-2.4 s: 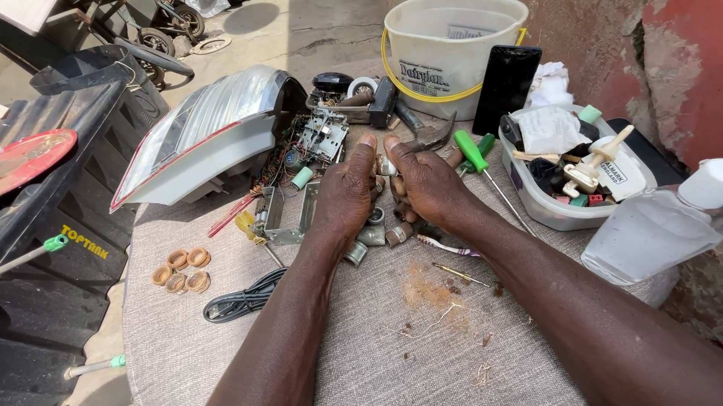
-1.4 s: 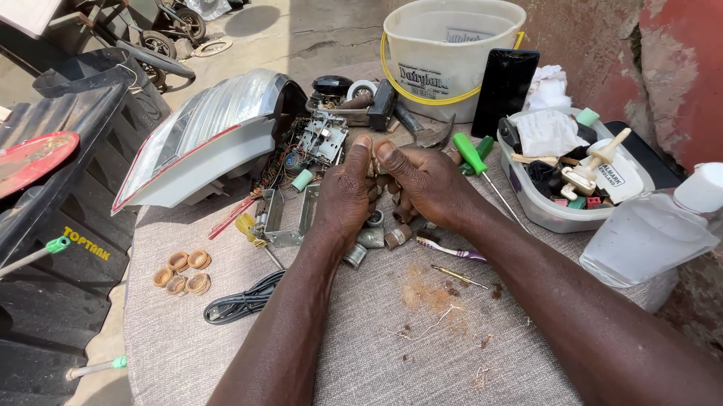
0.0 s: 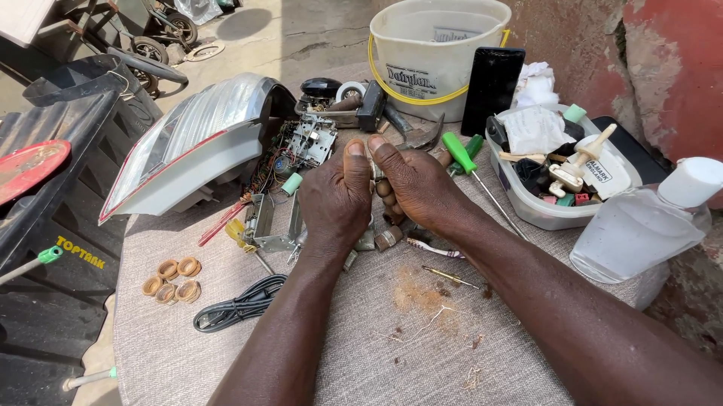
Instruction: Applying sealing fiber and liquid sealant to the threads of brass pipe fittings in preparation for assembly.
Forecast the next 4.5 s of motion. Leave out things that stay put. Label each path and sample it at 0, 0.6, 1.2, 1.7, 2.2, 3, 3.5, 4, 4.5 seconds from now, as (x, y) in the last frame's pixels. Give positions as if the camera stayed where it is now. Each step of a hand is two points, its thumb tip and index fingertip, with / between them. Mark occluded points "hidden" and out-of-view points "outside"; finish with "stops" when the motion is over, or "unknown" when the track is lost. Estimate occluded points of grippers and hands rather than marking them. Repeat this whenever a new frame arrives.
short silvery threaded pipe nipple: (377, 170) (359, 170) (358, 168) (361, 170) (357, 165) (363, 169) (357, 166) (375, 152) (382, 152)
left hand: (354, 146)/(362, 174) (326, 139)/(354, 197) (329, 145)/(363, 189) (335, 145)/(354, 181) (332, 144)/(356, 182) (338, 148)/(358, 181) (336, 142)/(358, 181) (338, 140)/(353, 189) (348, 140)/(360, 185)
right hand: (373, 140)/(380, 184) (364, 154)/(365, 177) (357, 166)/(362, 164) (364, 171)/(354, 153) (356, 165)/(357, 158) (359, 173)/(352, 153) (356, 168)/(353, 158) (377, 162)/(371, 140) (386, 156)/(379, 135)

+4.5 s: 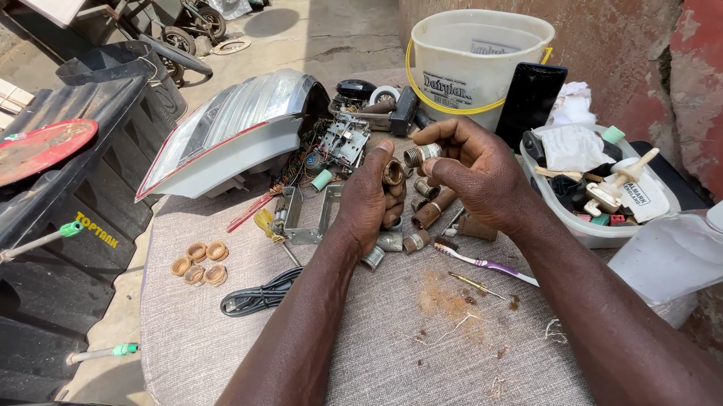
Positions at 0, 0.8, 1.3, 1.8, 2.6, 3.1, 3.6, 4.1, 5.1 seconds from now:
short silvery threaded pipe nipple: (423, 155) (403, 170) (403, 168) (402, 165) (399, 170) (403, 173) (406, 176) (408, 175) (406, 169)
left hand: (391, 140)/(397, 185) (382, 147)/(395, 186) (377, 141)/(398, 182) (374, 145)/(395, 184) (378, 147)/(398, 185) (384, 146)/(394, 199) (385, 145)/(395, 201) (385, 147)/(396, 199) (387, 145)/(395, 189)
right hand: (427, 159)/(421, 138) (404, 174)/(400, 149) (402, 171)/(401, 166) (400, 172)/(403, 167) (404, 170)/(409, 176) (410, 149)/(412, 193) (413, 152)/(411, 194) (396, 180)/(411, 185) (398, 166)/(407, 158)

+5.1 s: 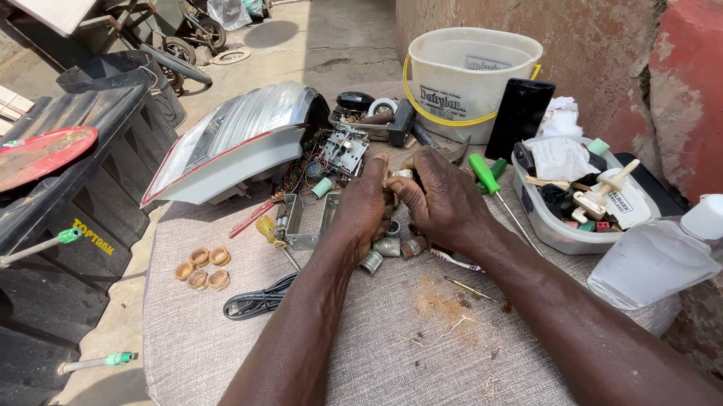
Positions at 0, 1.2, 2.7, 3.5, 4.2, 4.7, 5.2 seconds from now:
short silvery threaded pipe nipple: (402, 177) hidden (412, 187) (414, 186) (415, 185) (424, 179) (417, 181)
brown brass female pipe fitting: (389, 180) hidden (405, 193) (420, 174) hidden hidden hidden
left hand: (384, 154)/(391, 197) (427, 170)/(401, 196) (408, 156)/(398, 208) (442, 172)/(405, 181) (402, 159)/(410, 221) (422, 154)/(405, 201) (408, 155)/(407, 217)
right hand: (394, 174)/(403, 167) (410, 162)/(410, 193) (425, 150)/(426, 191) (422, 153)/(426, 184) (428, 146)/(422, 188) (434, 143)/(428, 195) (429, 145)/(432, 198)

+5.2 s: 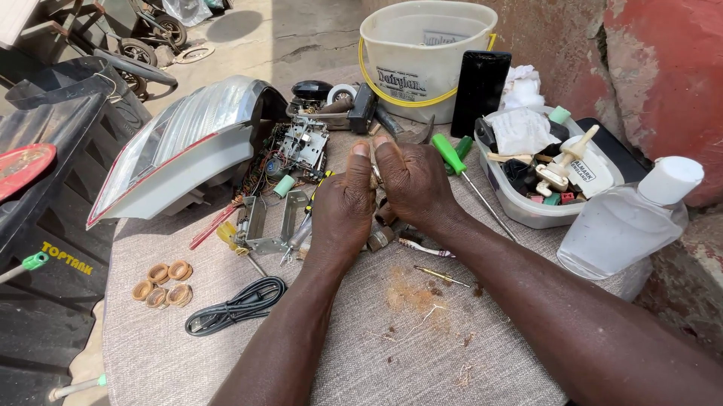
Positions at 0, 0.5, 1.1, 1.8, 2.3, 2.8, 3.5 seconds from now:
short silvery threaded pipe nipple: (375, 171) hidden hidden (388, 165) (382, 164) (376, 158) (361, 159)
brown brass female pipe fitting: hidden hidden hidden hidden (375, 167) (367, 163) (346, 161)
left hand: (360, 145)/(370, 210) (373, 150)/(367, 196) (379, 158)/(359, 187) (384, 163)/(369, 175) (372, 150)/(373, 170) (361, 151)/(372, 178) (333, 141)/(352, 184)
right hand: (383, 132)/(394, 187) (383, 130)/(385, 178) (375, 134)/(376, 192) (394, 125)/(400, 177) (386, 126)/(394, 177) (376, 137)/(367, 162) (363, 171)/(362, 150)

